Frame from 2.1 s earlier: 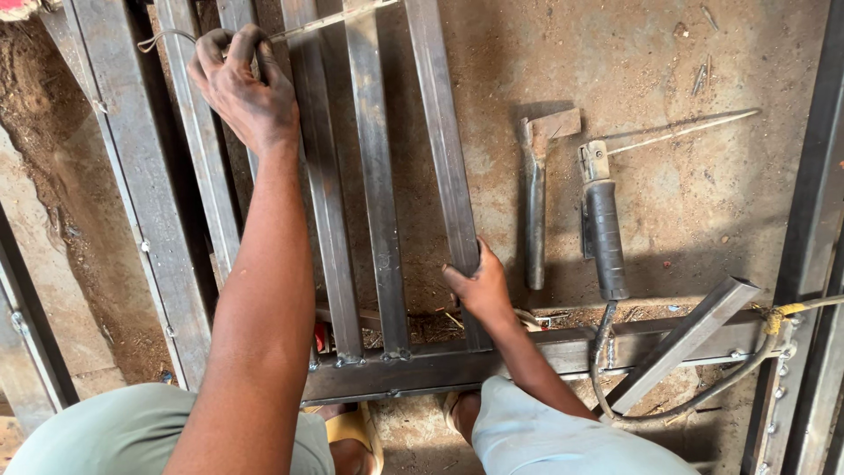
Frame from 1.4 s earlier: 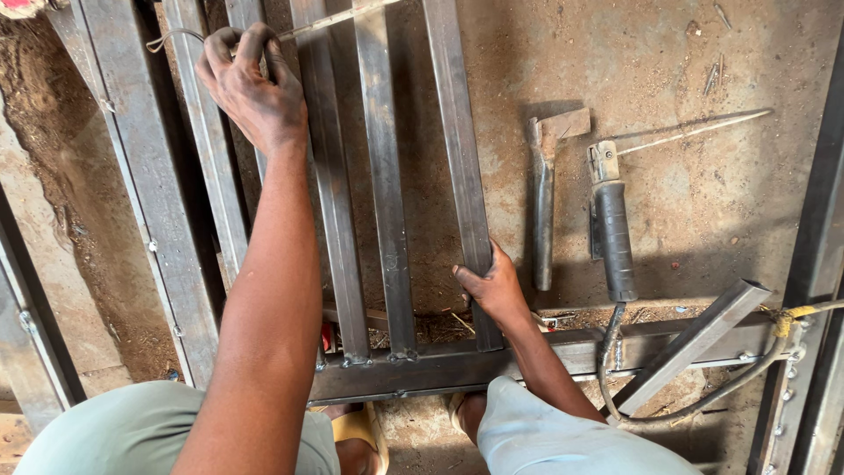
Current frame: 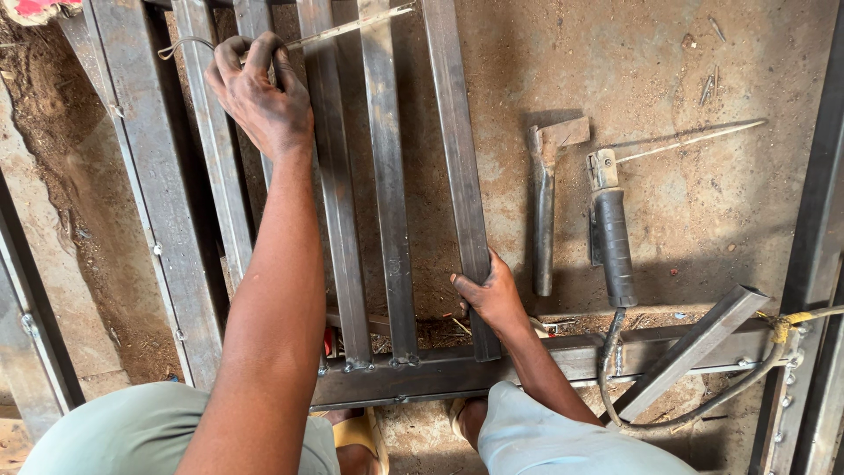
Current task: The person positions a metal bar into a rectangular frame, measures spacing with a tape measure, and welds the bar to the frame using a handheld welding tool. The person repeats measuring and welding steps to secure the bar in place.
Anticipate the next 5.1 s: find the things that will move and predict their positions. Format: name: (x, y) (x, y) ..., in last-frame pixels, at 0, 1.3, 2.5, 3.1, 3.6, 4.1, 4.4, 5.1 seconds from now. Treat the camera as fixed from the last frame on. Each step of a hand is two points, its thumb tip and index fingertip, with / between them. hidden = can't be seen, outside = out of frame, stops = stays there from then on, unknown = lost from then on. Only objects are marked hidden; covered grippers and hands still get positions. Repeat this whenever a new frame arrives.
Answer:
square steel bar: (463, 166) (463, 173) (454, 181) stops
left hand: (280, 50)/(279, 46) (290, 42)/(266, 25) (473, 123)/(413, 72) (470, 124)/(413, 75) stops
right hand: (453, 278)/(464, 247) (449, 280)/(459, 253) (442, 282)/(451, 259) (440, 282)/(449, 262) (438, 281)/(448, 259) (436, 280)/(447, 258) (436, 281)/(446, 257) (431, 278)/(440, 258)

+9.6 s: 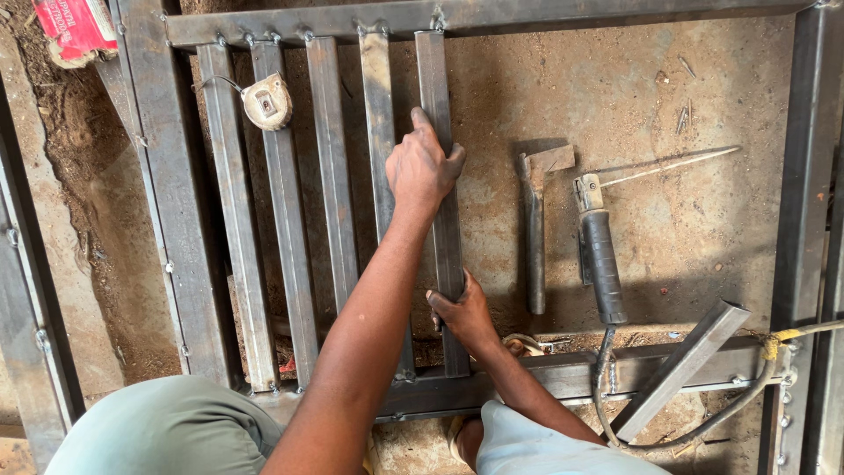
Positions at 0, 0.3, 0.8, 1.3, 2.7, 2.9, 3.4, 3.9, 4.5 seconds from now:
welding electrode holder: (597, 247) (597, 247) (597, 247) (597, 247) (614, 220) (573, 213) (557, 208) stops
right hand: (430, 294)/(439, 279) (429, 292)/(439, 277) (428, 293)/(439, 279) (426, 293)/(437, 277) (548, 275)/(589, 231) (517, 249)/(550, 218) (503, 247)/(544, 213) (499, 249)/(542, 214) (496, 252)/(538, 213)

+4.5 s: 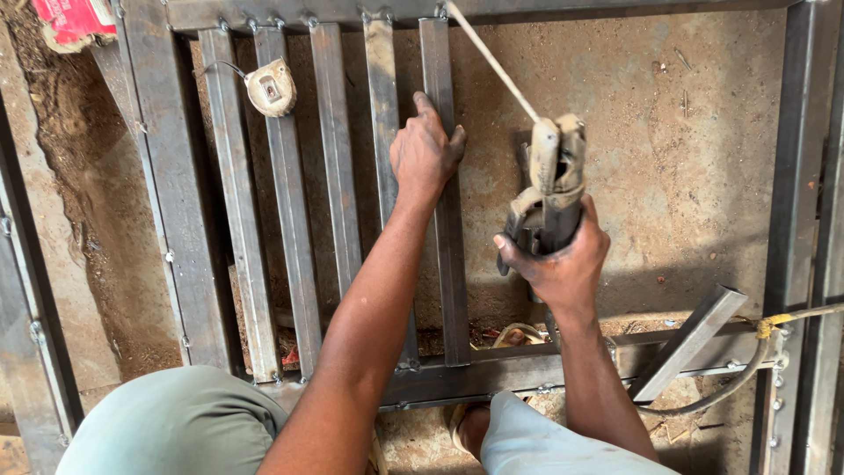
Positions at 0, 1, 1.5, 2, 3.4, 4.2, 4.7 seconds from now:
welding electrode holder: (554, 201) (548, 198) (559, 207) (650, 193) (584, 201) (582, 209) (587, 212)
left hand: (461, 133)/(411, 99) (461, 133)/(415, 96) (463, 134)/(421, 108) (464, 127)/(429, 123) (463, 137)/(411, 108) (463, 127)/(422, 111) (461, 124)/(427, 113)
right hand: (498, 239)/(537, 201) (493, 238)/(535, 206) (498, 241)/(541, 196) (583, 215)/(650, 216) (569, 221)/(610, 212) (569, 221)/(606, 214) (567, 218)/(603, 203)

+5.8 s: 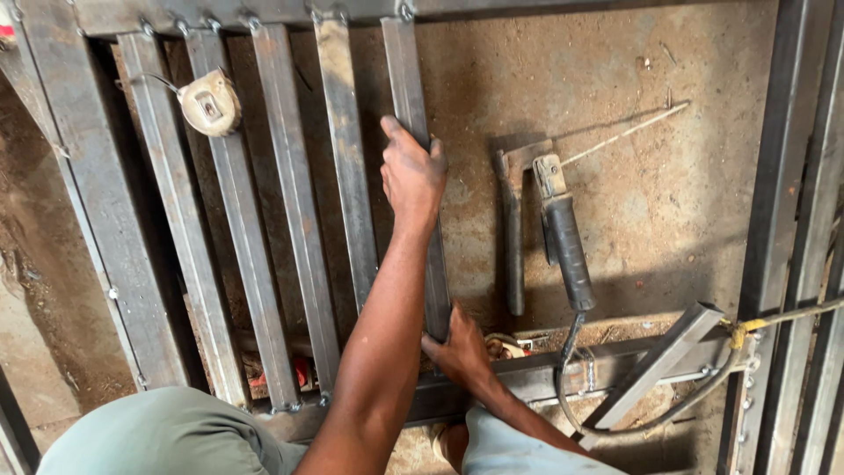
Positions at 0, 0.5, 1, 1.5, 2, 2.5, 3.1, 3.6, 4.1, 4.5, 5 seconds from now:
welding electrode holder: (562, 231) (562, 231) (562, 231) (562, 231) (562, 231) (562, 231) (562, 231) (555, 222) (584, 245) (530, 230) (531, 228)
right hand: (422, 339)/(452, 305) (427, 363)/(450, 313) (429, 387)/(446, 322) (425, 392)/(433, 362) (426, 392)/(436, 362) (429, 392)/(438, 364) (429, 388)/(437, 340) (531, 238)/(588, 206) (526, 281)/(570, 227) (474, 272)/(514, 217) (471, 271)/(512, 215)

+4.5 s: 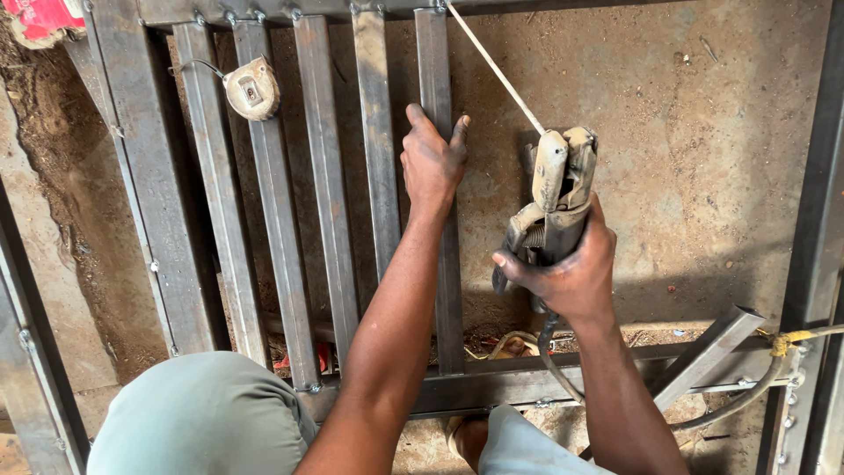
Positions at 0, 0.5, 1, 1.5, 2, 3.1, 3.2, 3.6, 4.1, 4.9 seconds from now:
welding electrode holder: (558, 215) (559, 214) (558, 208) (559, 215) (553, 211) (595, 202) (575, 215) (556, 209) (555, 210) (625, 224)
right hand: (499, 255)/(542, 202) (496, 254)/(540, 200) (499, 253)/(538, 199) (495, 253)/(536, 195) (493, 251)/(533, 199) (557, 221)/(571, 192) (526, 245)/(560, 199) (498, 243)/(541, 196) (502, 243)/(541, 200) (559, 232)/(616, 211)

